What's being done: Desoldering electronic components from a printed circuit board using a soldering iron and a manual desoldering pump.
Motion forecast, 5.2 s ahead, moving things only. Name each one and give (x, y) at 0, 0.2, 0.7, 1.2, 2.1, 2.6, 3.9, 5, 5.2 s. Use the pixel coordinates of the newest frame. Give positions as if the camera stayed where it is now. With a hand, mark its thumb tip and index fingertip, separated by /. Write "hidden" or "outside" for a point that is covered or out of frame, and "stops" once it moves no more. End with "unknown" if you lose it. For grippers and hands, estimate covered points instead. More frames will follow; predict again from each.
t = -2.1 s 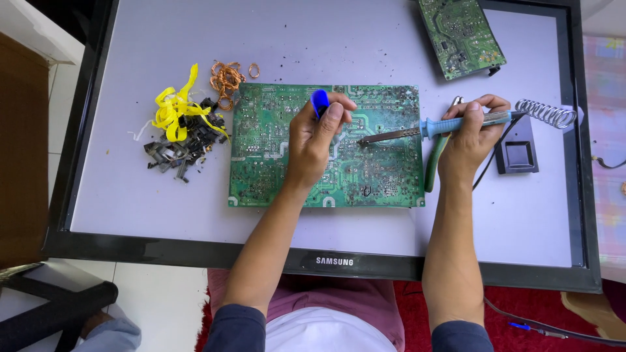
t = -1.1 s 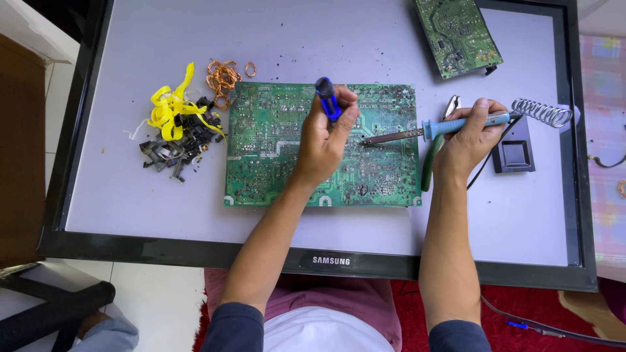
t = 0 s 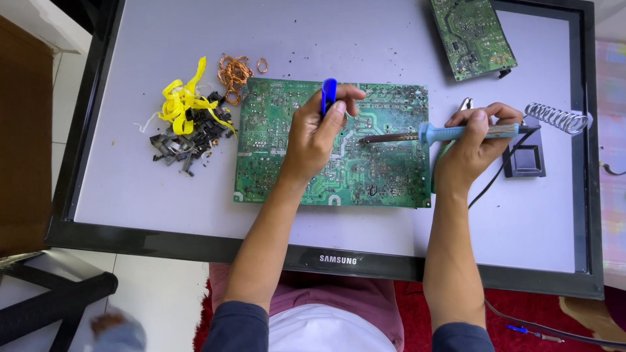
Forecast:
light blue soldering iron: (437, 134) (430, 143) (430, 140) (437, 137) (433, 133) (429, 132) (429, 127) stops
blue desoldering pump: (329, 101) (328, 100) (319, 99) (333, 100) (305, 104) (307, 115) (301, 99) (311, 101) (314, 102)
left hand: (345, 107)/(362, 96) (343, 105)/(362, 99) (338, 103)/(349, 90) (359, 103)/(353, 83) (325, 104)/(334, 101) (313, 104)/(340, 132) (330, 97)/(327, 81) (339, 100)/(329, 82) (339, 100)/(332, 83)
right hand: (483, 112)/(487, 118) (465, 126)/(478, 124) (467, 117)/(479, 114) (481, 117)/(489, 121) (484, 107)/(484, 110) (470, 106)/(480, 108) (473, 101)/(479, 104) (450, 103)/(471, 105) (449, 108)/(474, 107)

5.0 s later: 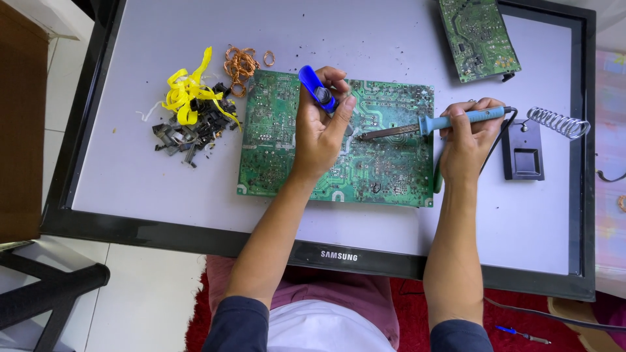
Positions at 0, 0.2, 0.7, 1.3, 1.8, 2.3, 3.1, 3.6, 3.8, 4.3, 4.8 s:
light blue soldering iron: (433, 124) (434, 127) (437, 125) (439, 126) (448, 128) (437, 136) (439, 137) (442, 137) stops
blue desoldering pump: (323, 96) (325, 97) (329, 99) (334, 101) (344, 102) (324, 109) (326, 103) (319, 102) (314, 99) (312, 99) (360, 123)
left hand: (351, 96)/(342, 77) (351, 96)/(344, 79) (354, 100)/(348, 82) (357, 102)/(352, 85) (366, 108)/(366, 94) (328, 112)/(342, 130) (343, 106)/(365, 98) (338, 102)/(359, 90) (332, 98)/(353, 89) (340, 100)/(343, 81) (385, 133)/(386, 103)
right hand: (457, 104)/(477, 107) (456, 109)/(480, 109) (465, 103)/(483, 108) (469, 102)/(487, 111) (480, 109)/(495, 118) (462, 109)/(482, 108) (456, 121)/(478, 107) (465, 111)/(482, 104) (465, 110)/(481, 105) (462, 110)/(478, 105) (465, 112)/(484, 104)

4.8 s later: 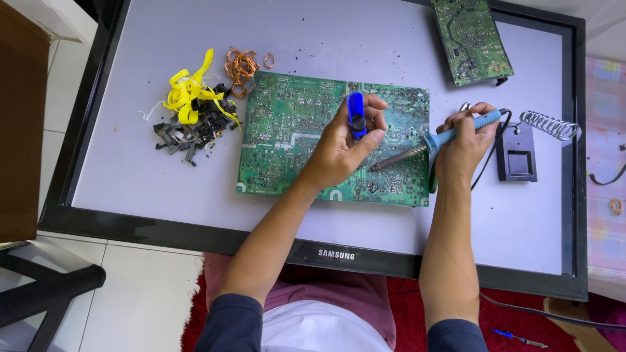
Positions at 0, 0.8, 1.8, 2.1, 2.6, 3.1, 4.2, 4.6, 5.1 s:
light blue soldering iron: (439, 140) (440, 134) (424, 140) (425, 140) (425, 140) (423, 140) (421, 140) (423, 141) (432, 139)
blue desoldering pump: (357, 121) (339, 111) (326, 105) (317, 98) (327, 107) (319, 101) (348, 116) (353, 119) (361, 121)
left hand: (381, 131)/(383, 102) (365, 122)/(368, 109) (343, 113)/(366, 99) (336, 102)/(354, 87) (355, 114)/(352, 88) (343, 104)/(334, 79) (371, 129)/(371, 103) (374, 132)/(374, 104) (380, 135)/(384, 114)
right hand: (459, 114)/(477, 106) (468, 109)/(480, 108) (445, 109)/(456, 106) (442, 111)/(455, 108) (446, 110)/(458, 107) (444, 108)/(457, 106) (440, 108)/(453, 106) (441, 111)/(454, 108) (453, 112)/(468, 108)

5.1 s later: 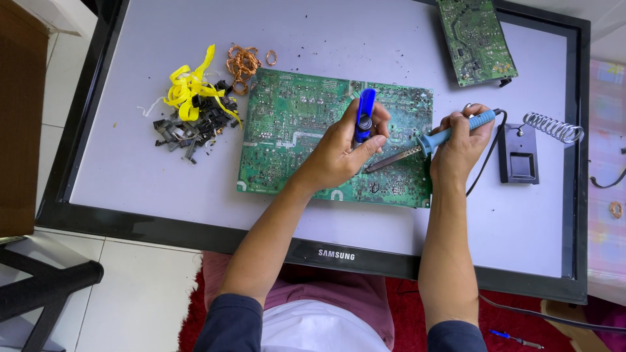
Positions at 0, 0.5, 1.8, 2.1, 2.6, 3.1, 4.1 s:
light blue soldering iron: (434, 140) (423, 138) (412, 138) (411, 139) (412, 142) (412, 141) (418, 144)
blue desoldering pump: (364, 121) (317, 100) (324, 101) (309, 98) (309, 99) (306, 107) (339, 123)
left hand: (383, 136)/(387, 114) (342, 113)/(343, 102) (340, 109)/(362, 91) (328, 100)/(348, 83) (329, 101)/(347, 94) (335, 111)/(331, 84) (364, 136)/(368, 110)
right hand: (456, 112)/(471, 110) (448, 108)/(458, 107) (437, 109)/(444, 108) (436, 110)/(443, 108) (430, 117)/(445, 106) (431, 114)/(447, 108) (438, 122)/(455, 108)

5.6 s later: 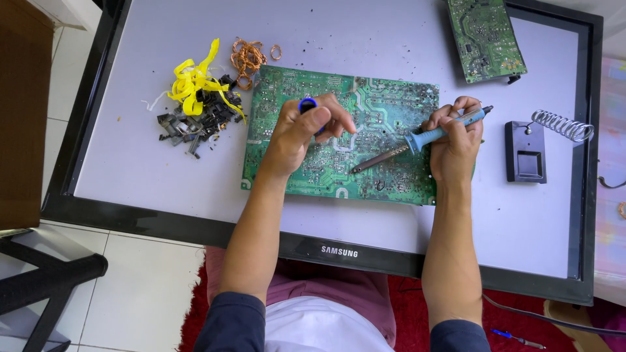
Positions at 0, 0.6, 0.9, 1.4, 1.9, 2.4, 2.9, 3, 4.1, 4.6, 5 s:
light blue soldering iron: (423, 140) (425, 145) (425, 146) (429, 142) (426, 140) (425, 141) (426, 143) (425, 144) (436, 140) (427, 143) (431, 147)
blue desoldering pump: (312, 114) (321, 108) (318, 104) (321, 109) (334, 114) (335, 115) (344, 118) (344, 119) (326, 106) (319, 122) (336, 121)
left hand: (324, 110)/(352, 128) (341, 113)/(366, 96) (341, 107)/(356, 88) (351, 117)/(346, 82) (360, 125)/(358, 89) (359, 124)/(359, 92) (368, 131)/(369, 100) (368, 131)/(370, 101) (355, 119)/(357, 104) (332, 121)/(334, 156) (355, 128)/(378, 131)
right hand: (441, 117)/(458, 105) (447, 130)/(467, 109) (449, 136)/(465, 110) (451, 112)/(463, 110) (455, 103)/(462, 109) (457, 103)/(465, 112) (458, 105)/(470, 116) (459, 106)/(468, 119) (482, 102)/(479, 115) (467, 102)/(470, 115) (471, 108)/(476, 129)

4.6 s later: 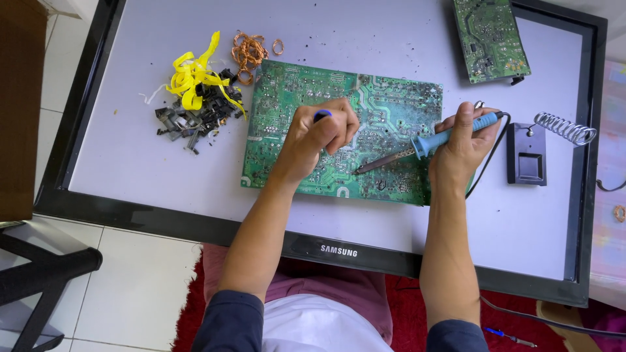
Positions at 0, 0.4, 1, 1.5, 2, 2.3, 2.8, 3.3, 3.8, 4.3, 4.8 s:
light blue soldering iron: (429, 143) (433, 147) (426, 147) (426, 141) (441, 147) (445, 149) (444, 148) (436, 145) stops
blue desoldering pump: (323, 120) (340, 120) (334, 112) (334, 120) (343, 120) (354, 122) (352, 146) (341, 121) (331, 122) (339, 138) (346, 139)
left hand: (336, 120)/(336, 155) (359, 127)/(382, 131) (356, 117)/(373, 118) (360, 135)/(361, 103) (370, 132)/(365, 114) (380, 139)/(375, 122) (348, 142)/(371, 168) (355, 125)/(368, 145) (351, 129)/(368, 121) (365, 151)/(368, 135) (376, 151)/(369, 131)
right hand: (471, 103)/(473, 116) (475, 108)/(479, 130) (456, 104)/(471, 128) (463, 93)/(470, 121) (499, 115)/(494, 131) (504, 119)/(499, 138) (498, 119)/(497, 136) (489, 118)/(483, 131) (489, 117)/(481, 131) (482, 118)/(477, 125) (486, 119)/(479, 126)

